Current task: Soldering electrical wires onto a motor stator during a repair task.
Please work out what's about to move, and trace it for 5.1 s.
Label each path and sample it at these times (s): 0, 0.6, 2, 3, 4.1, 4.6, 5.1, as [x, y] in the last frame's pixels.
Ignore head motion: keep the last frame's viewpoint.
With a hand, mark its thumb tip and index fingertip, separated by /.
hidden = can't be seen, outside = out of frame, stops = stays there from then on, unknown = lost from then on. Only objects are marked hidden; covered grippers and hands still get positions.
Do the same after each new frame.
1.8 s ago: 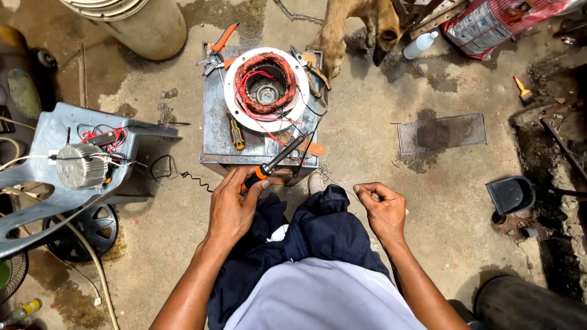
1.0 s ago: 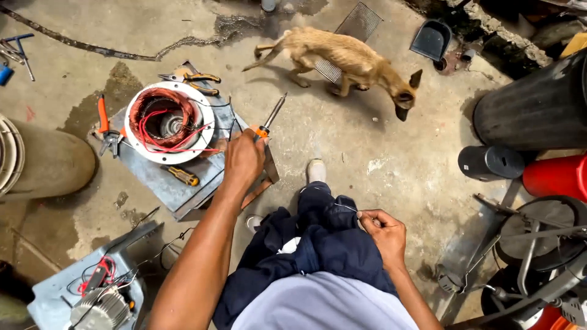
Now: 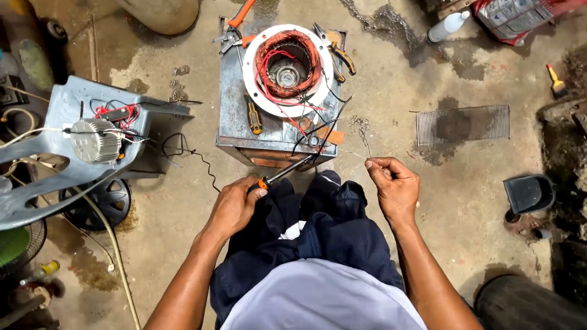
orange and black soldering iron: [271, 180] [273, 166] stops
thin silver solder wire: [363, 159] [335, 135] [327, 134] stops
left hand: [266, 192]/[264, 189] [268, 177]/[267, 175] [268, 171]/[269, 169] stops
right hand: [368, 167]/[370, 164] [341, 138]/[340, 134] [335, 137]/[334, 136] stops

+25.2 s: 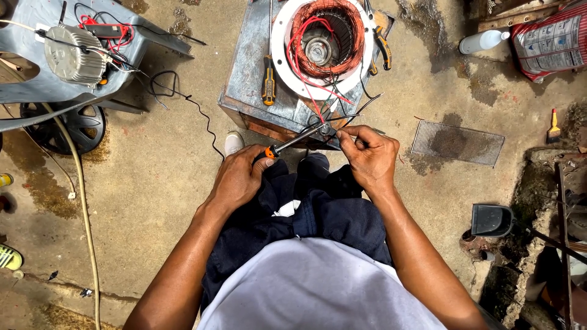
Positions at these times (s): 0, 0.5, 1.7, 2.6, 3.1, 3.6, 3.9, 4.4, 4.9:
thin silver solder wire: [336, 131] [335, 132] [336, 132] [336, 132] [343, 133] [352, 134] [351, 134] [352, 134] [359, 144]
right hand: [341, 135]/[341, 134] [340, 136]/[339, 136] [341, 136]/[341, 137] [339, 136]/[339, 135] [350, 136]/[349, 135] [358, 139]/[358, 139] [357, 139]/[357, 138] [358, 137]/[357, 136] [363, 134]/[364, 132]

